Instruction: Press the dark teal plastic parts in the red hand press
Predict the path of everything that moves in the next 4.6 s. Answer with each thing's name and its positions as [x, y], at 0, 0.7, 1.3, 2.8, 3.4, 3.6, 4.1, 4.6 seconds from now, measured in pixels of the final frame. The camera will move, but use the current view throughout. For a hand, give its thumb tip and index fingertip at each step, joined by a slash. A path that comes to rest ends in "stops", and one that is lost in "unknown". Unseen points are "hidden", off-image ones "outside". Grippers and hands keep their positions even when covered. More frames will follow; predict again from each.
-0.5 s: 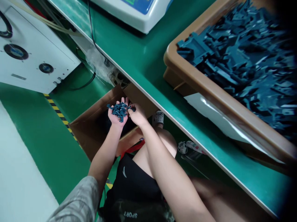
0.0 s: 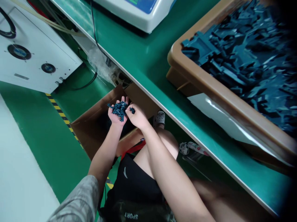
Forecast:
handful of small dark teal plastic parts: [119, 110] [120, 110] [121, 111] [121, 110] [119, 113] [120, 115] [116, 117] [116, 116]
left hand: [112, 103]/[120, 100] [113, 104]/[120, 103] [115, 105]/[122, 104] [114, 106]/[118, 105] [113, 107]/[119, 107] [115, 109]/[121, 109] [112, 111]/[117, 111] [110, 110]/[116, 112]
right hand: [127, 111]/[128, 111] [131, 106]/[130, 109] [128, 111]/[129, 110] [121, 118]/[124, 117] [130, 110]/[130, 112] [128, 108]/[129, 108] [127, 109]/[128, 111] [126, 111]/[123, 109]

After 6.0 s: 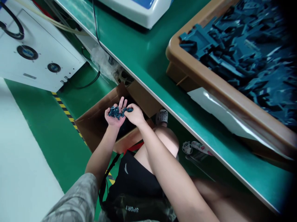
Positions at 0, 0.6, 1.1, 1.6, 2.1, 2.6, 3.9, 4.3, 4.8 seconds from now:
handful of small dark teal plastic parts: [116, 112] [113, 111] [113, 112] [116, 114] [111, 113] [110, 113] [116, 115] [116, 114] [120, 112]
left hand: [108, 105]/[116, 107] [107, 104]/[114, 105] [107, 106]/[114, 103] [109, 108]/[120, 99] [105, 107]/[114, 99] [104, 108]/[112, 101] [112, 110]/[119, 103] [110, 109]/[119, 100] [109, 108]/[118, 100]
right hand: [126, 112]/[126, 110] [122, 114]/[121, 110] [124, 116]/[122, 114] [123, 116]/[117, 110] [124, 115]/[120, 112] [127, 111]/[127, 108] [126, 108]/[129, 106] [121, 115]/[124, 111] [125, 112]/[126, 109]

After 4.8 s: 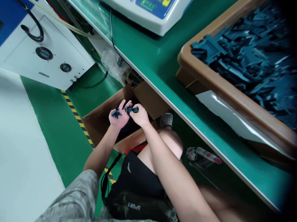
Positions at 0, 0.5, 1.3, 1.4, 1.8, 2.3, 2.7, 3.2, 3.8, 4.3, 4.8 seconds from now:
handful of small dark teal plastic parts: [126, 112] [127, 111] [126, 114] [126, 114] [128, 114] [134, 109] [142, 111] hidden hidden hidden hidden
left hand: [116, 107]/[125, 100] [119, 108]/[125, 101] [119, 105]/[125, 104] [119, 105]/[124, 106] [117, 106]/[123, 108] [129, 108]/[127, 108] [123, 114]/[123, 116] unknown
right hand: [131, 112]/[132, 109] [129, 110]/[132, 110] [124, 116]/[127, 113] [124, 115]/[127, 112] [125, 112]/[130, 110] [131, 108]/[134, 108] [139, 113]/[141, 111] [123, 126]/[125, 122] [121, 135]/[122, 131] [142, 131]/[138, 128] [208, 203]/[208, 194]

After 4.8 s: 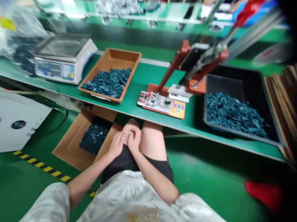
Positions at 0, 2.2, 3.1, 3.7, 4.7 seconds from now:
olive green SPORT pouch: hidden [138, 139] [100, 161] [115, 178] [109, 175]
left hand: [123, 140]/[125, 136] [113, 160]/[118, 152] [83, 167]/[93, 152] [107, 190]/[106, 178] [117, 168]/[121, 160]
right hand: [132, 135]/[131, 132] [143, 140]/[142, 136] [131, 145]/[128, 143] [124, 156]/[129, 161] [123, 147]/[129, 153]

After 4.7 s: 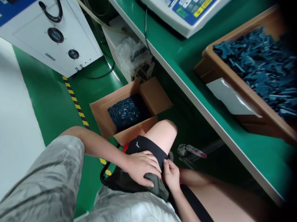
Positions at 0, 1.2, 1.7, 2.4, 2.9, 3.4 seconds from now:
olive green SPORT pouch: [138, 182] [157, 204] [167, 212] outside outside outside
left hand: [153, 188]/[160, 180] [155, 182]/[163, 175] unknown
right hand: [165, 159]/[166, 169] [165, 159]/[162, 161] [190, 182]/[187, 179] [169, 178]/[168, 178] outside unknown

